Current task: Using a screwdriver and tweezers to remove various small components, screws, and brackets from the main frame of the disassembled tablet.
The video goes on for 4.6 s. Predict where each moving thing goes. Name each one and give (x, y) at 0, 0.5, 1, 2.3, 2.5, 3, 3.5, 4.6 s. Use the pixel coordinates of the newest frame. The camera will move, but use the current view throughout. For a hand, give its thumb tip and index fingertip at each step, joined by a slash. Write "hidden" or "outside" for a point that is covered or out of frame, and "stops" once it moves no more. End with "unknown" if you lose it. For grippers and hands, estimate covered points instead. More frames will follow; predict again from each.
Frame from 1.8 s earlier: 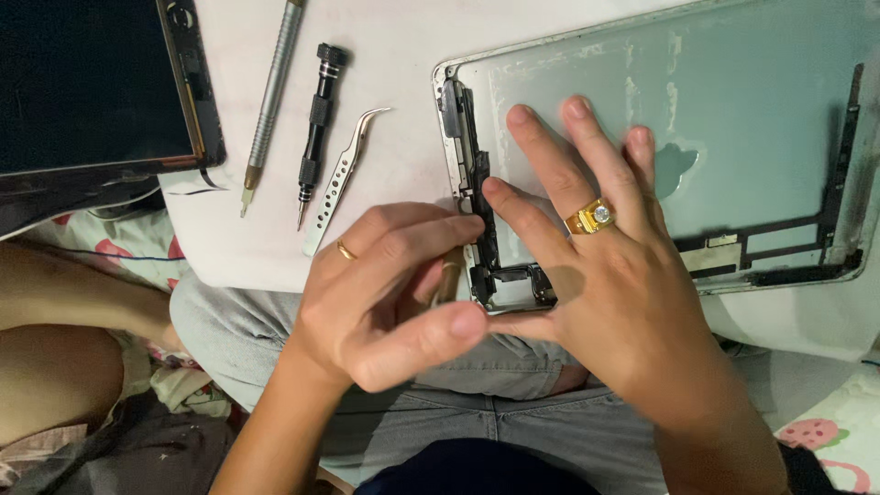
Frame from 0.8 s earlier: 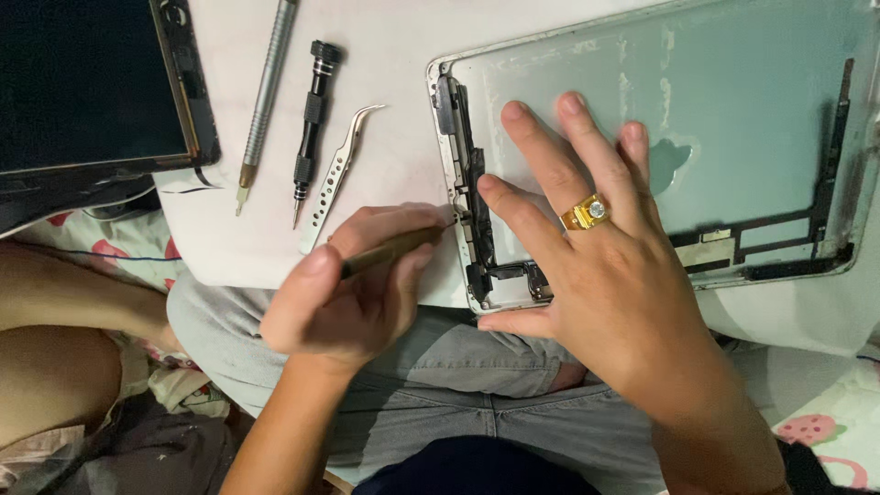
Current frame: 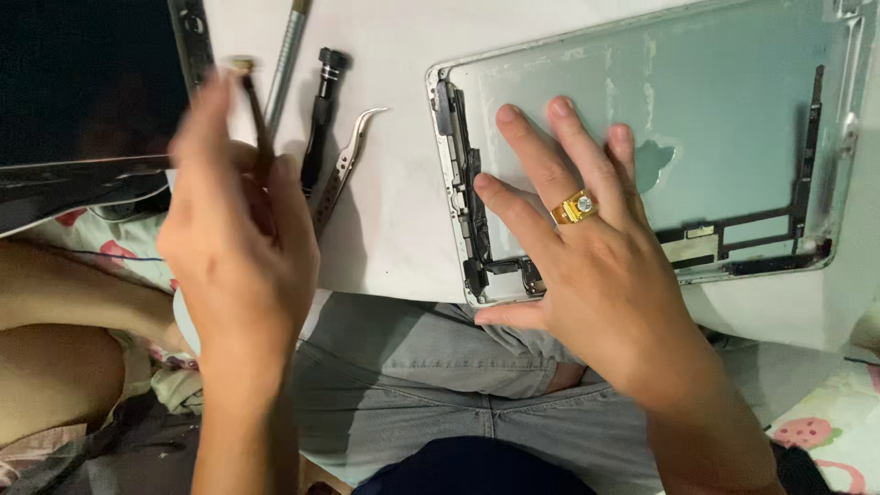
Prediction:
gold screwdriver: (260, 131) (280, 125) (297, 120) (297, 120) (297, 120) (297, 120) (297, 120) (301, 138)
black screwdriver: (320, 124) (295, 84) (375, 213) (415, 220) (411, 216) (230, 116) (318, 147) (317, 170)
left hand: (273, 158)/(221, 99) (296, 137)/(259, 117) (411, 221)/(317, 220) (437, 216)/(381, 230) (431, 224)/(388, 227) (289, 128)/(193, 45) (298, 131)/(309, 87) (298, 138)/(280, 160)
right hand: (482, 328)/(483, 191) (484, 328)/(485, 189) (486, 332)/(484, 188) (489, 328)/(488, 181) (488, 328)/(486, 183) (485, 336)/(484, 191) (490, 345)/(490, 195) (480, 354)/(490, 199)

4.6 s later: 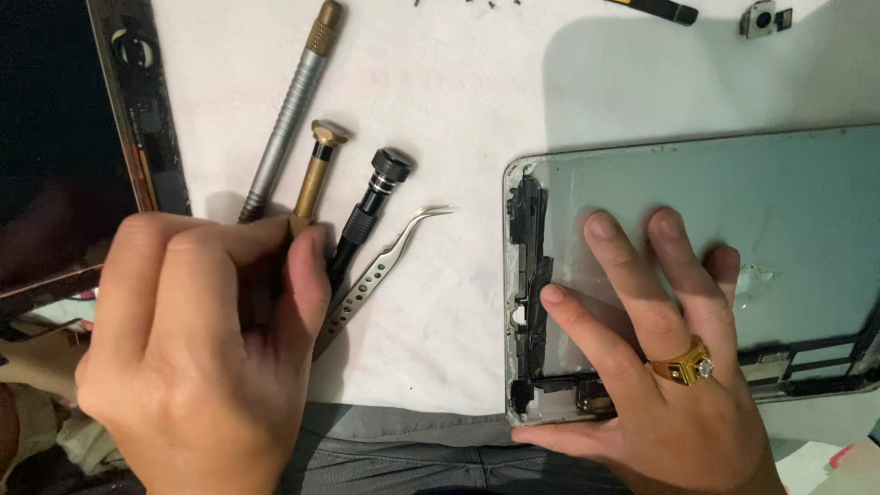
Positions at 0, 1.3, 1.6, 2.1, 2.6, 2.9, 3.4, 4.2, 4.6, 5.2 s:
gold screwdriver: (305, 209) (281, 266) stops
thin metal pry tool: hidden hidden hidden hidden hidden hidden (599, 458) outside (463, 391) (359, 478)
left hand: (308, 220)/(274, 242) (453, 326)/(460, 305) (489, 270)/(483, 270) (498, 263)/(491, 247) (535, 313)/(542, 305) (550, 344)/(577, 332) outside outside outside/(522, 415) (423, 485)/(401, 438)
right hand: (506, 450)/(548, 294) outside (625, 461)/(614, 462) (606, 323)/(606, 295) (617, 334)/(615, 311) (613, 323)/(613, 309) (601, 441)/(591, 409) (669, 470)/outside (628, 392)/(675, 427) (586, 389)/(616, 390)

